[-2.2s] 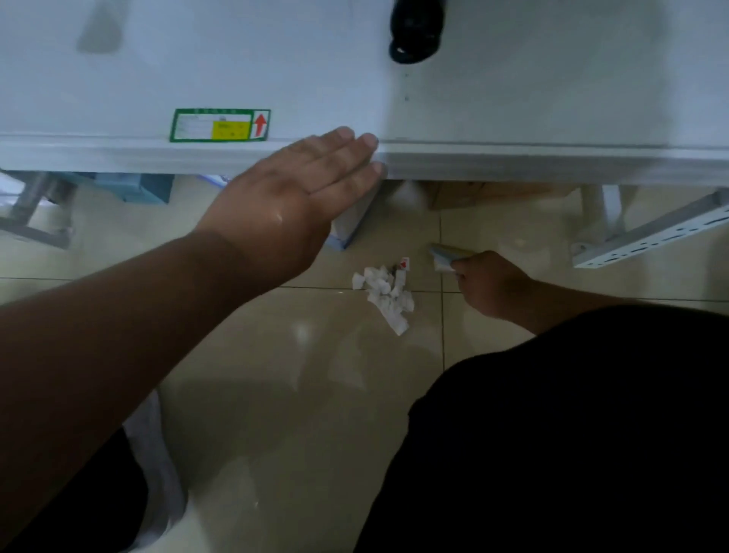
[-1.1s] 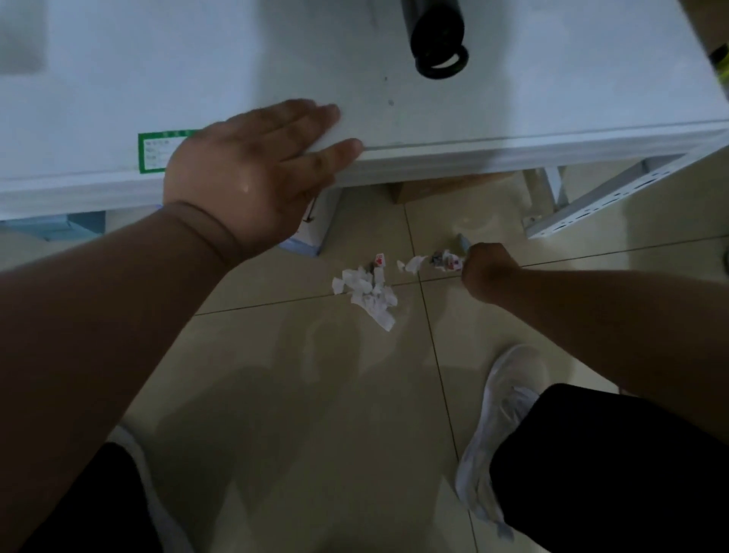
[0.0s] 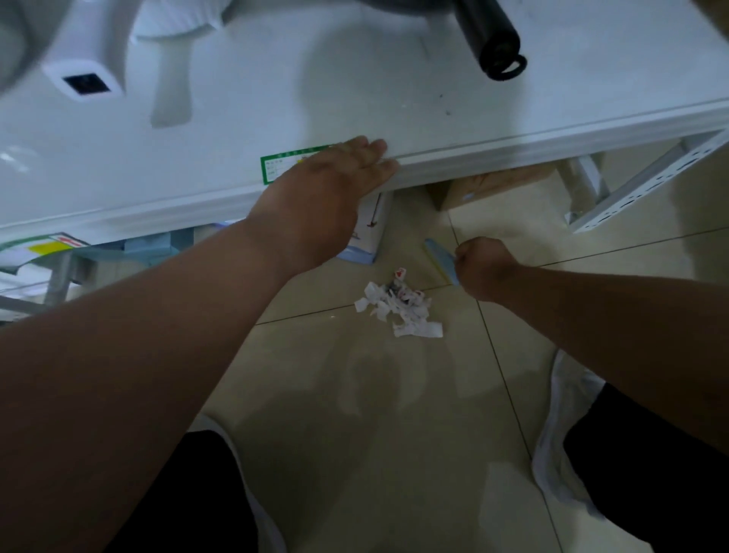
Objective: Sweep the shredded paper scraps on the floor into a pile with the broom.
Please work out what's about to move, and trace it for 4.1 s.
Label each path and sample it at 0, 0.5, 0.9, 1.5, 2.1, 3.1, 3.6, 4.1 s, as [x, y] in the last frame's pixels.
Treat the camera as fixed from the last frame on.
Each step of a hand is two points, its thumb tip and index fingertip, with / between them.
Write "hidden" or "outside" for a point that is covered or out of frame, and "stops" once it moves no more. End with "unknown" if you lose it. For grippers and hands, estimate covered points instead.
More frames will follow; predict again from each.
small blue hand broom with yellow bristles: [441, 260] [418, 233] [394, 228] [370, 280] [378, 277] [354, 341] [403, 281] [369, 318]
pile of shredded white paper scraps: [399, 304] [399, 304] [399, 304] [396, 308] [381, 323] [366, 361] [383, 344] [368, 356]
left hand: [344, 194]/[392, 145] [275, 255]/[295, 197] [289, 277]/[231, 178] [314, 265]/[238, 177] stops
right hand: [463, 263]/[465, 267] [443, 235]/[441, 236] [418, 240]/[422, 238] [386, 290]/[395, 294] [401, 284]/[404, 284] [379, 341]/[370, 328] [428, 290]/[429, 285] [388, 336]/[378, 316]

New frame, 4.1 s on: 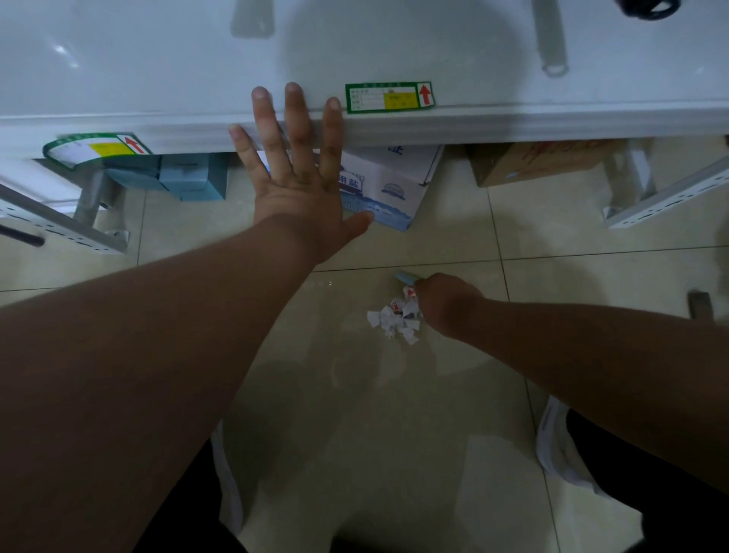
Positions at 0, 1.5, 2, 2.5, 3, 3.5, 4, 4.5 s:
small blue hand broom with yellow bristles: [407, 278] [416, 288] [437, 298] [428, 288] [408, 297] [371, 260] [338, 305] [297, 321]
pile of shredded white paper scraps: [399, 316] [370, 345] stops
left hand: [378, 207]/[323, 97] [378, 209]/[321, 96] [378, 208]/[322, 96] [378, 209]/[322, 96] [377, 210]/[321, 98] [350, 221]/[323, 103] [296, 221]/[317, 111] [233, 280]/[272, 212]
right hand: [425, 298]/[415, 278] [440, 274]/[440, 267] [452, 289]/[457, 287] [450, 277]/[450, 277] [431, 308]/[423, 293] [400, 265]/[388, 255] [360, 325]/[354, 319] [329, 323]/[312, 316]

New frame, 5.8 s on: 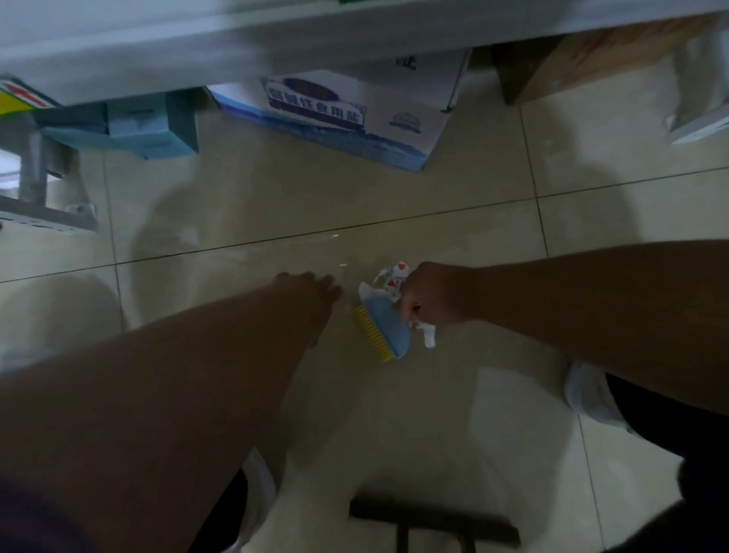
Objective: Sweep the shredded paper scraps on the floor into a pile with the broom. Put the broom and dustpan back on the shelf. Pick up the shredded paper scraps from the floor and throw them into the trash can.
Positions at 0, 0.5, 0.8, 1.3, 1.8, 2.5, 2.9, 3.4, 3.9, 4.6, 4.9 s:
small blue hand broom with yellow bristles: [385, 326] [393, 302] [355, 263] [203, 174] outside outside outside outside stops
pile of shredded white paper scraps: [399, 291] [411, 314] [411, 314] [411, 314] [411, 314] [411, 314] [411, 314] [411, 314] [411, 314] [409, 310] [397, 308]
left hand: [300, 349]/[336, 288] [368, 319]/[355, 293] [364, 267]/[335, 275] [160, 207]/[102, 92] unknown
right hand: [414, 312]/[405, 317] [434, 290]/[420, 284] [404, 254]/[392, 243] [189, 327]/[222, 336] unknown

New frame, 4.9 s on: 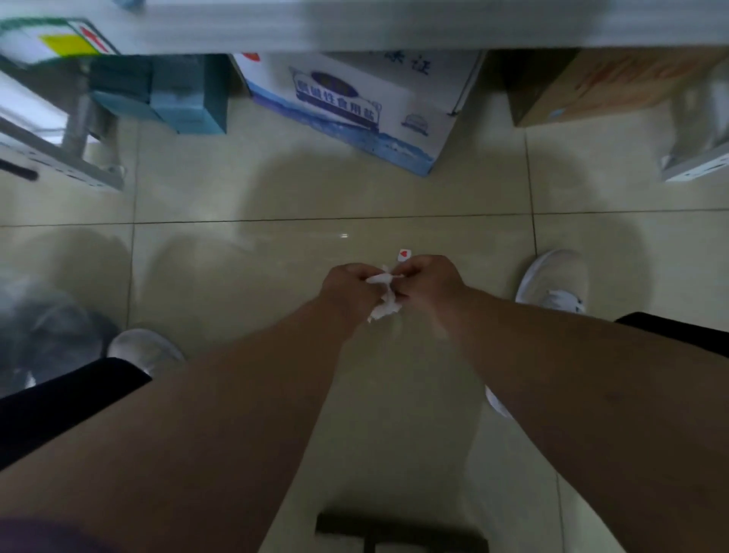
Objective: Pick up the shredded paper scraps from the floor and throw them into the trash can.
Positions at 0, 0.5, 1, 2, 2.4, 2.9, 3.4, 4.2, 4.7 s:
pile of shredded white paper scraps: [386, 292] [351, 290] [214, 201] outside outside outside outside stops
left hand: [380, 294]/[387, 289] [337, 295]/[342, 275] [162, 248]/[159, 194] outside outside outside outside [233, 284]/[227, 280] [324, 291]/[322, 270]
right hand: [390, 288]/[392, 284] [349, 282]/[352, 276] [196, 201]/[204, 162] outside outside outside outside [388, 251]/[397, 234] [380, 268]/[378, 258]

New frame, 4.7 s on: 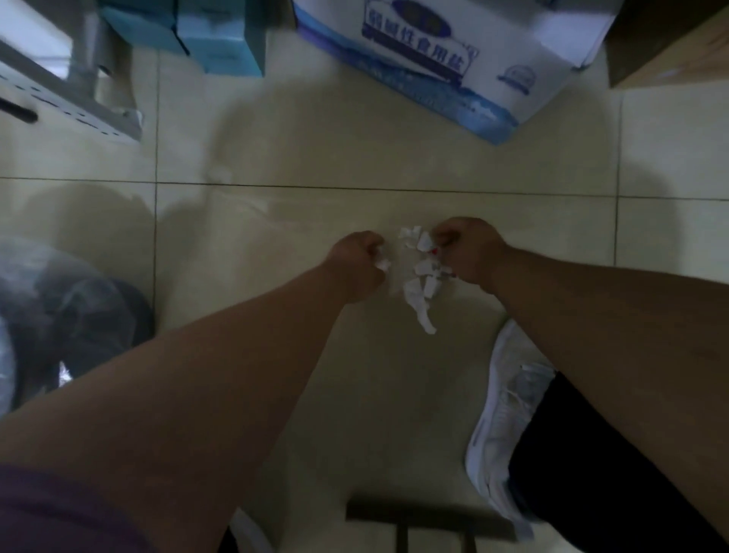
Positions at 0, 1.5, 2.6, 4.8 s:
small bunch of white paper scraps: [424, 258] [406, 269] [308, 218] hidden
left hand: [379, 275]/[375, 250] [396, 272]/[395, 261] [297, 270]/[288, 236] outside
right hand: [444, 253]/[440, 240] [419, 275]/[422, 266] [296, 262]/[309, 246] outside

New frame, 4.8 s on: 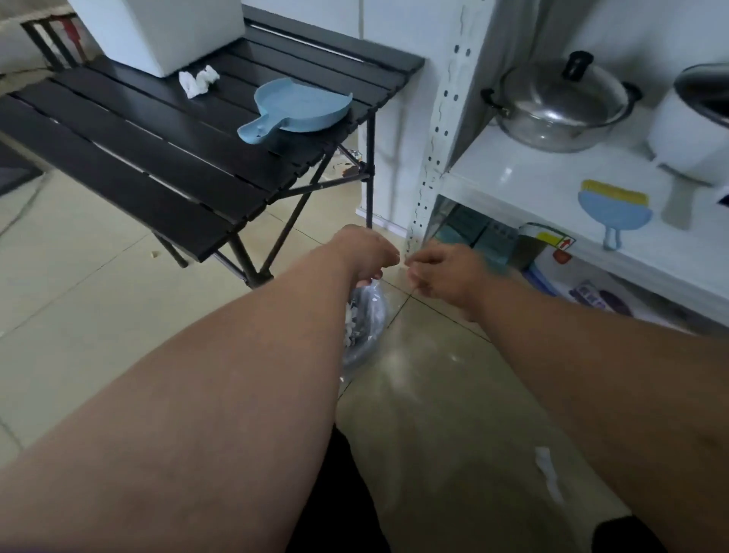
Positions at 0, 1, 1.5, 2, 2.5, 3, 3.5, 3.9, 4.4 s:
long white paper strip: [549, 473] [549, 473] [551, 481] [549, 466] [597, 386] [665, 333] [648, 263] [575, 152] [350, 102]
left hand: [387, 263]/[391, 245] [571, 445]/[558, 430] [547, 476]/[546, 458] [555, 484]/[546, 469] [587, 396]/[588, 383] [651, 344]/[657, 333] [615, 252]/[615, 258] [536, 148]/[546, 167] [354, 110]/[337, 101]
right hand: [412, 269]/[407, 267] [595, 436]/[594, 436] unknown

